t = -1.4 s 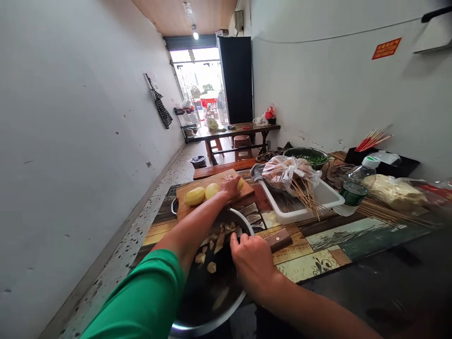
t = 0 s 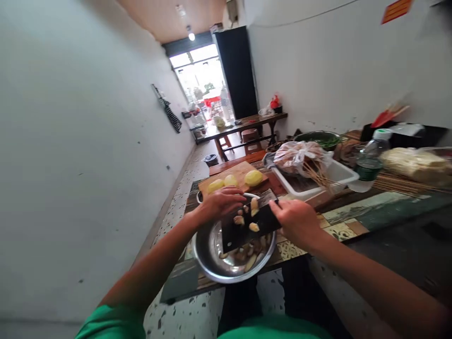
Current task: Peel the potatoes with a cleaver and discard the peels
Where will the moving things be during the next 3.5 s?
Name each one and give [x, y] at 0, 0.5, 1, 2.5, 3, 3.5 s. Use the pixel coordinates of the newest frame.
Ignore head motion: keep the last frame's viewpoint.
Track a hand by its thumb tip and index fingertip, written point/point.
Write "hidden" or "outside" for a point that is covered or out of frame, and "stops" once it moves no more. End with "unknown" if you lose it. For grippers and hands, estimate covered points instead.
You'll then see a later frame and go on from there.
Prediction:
dark cleaver with wooden handle: [258, 221] [246, 231] [260, 220] [286, 213] hidden hidden
stainless steel bowl: [234, 240] [234, 240] [234, 240] hidden hidden [116, 312]
pile of potato peels: [246, 253] [246, 253] [246, 253] hidden hidden [111, 316]
left hand: [241, 204]/[247, 201] [241, 239]/[247, 224] [227, 235]/[226, 235] unknown
right hand: [281, 215]/[271, 204] [268, 219]/[256, 207] [289, 214]/[274, 200] [295, 231]/[295, 216] unknown

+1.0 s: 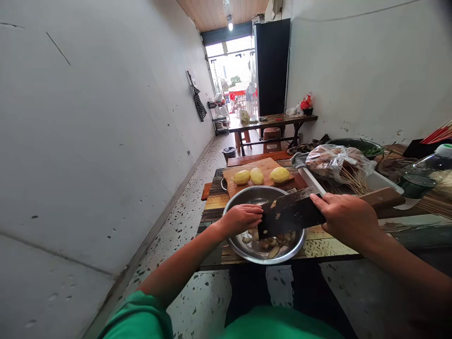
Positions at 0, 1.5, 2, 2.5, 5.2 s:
dark cleaver with wooden handle: [295, 213] [316, 208] hidden hidden hidden
stainless steel bowl: [264, 226] hidden hidden [149, 265] [188, 219]
pile of potato peels: [272, 244] hidden hidden [144, 268] [195, 223]
right hand: [329, 213]/[313, 197] [328, 231]/[326, 218] unknown

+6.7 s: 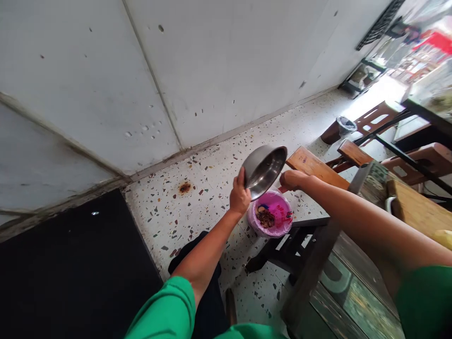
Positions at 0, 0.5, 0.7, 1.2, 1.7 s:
stainless steel bowl: [264, 171] [352, 284] outside outside outside

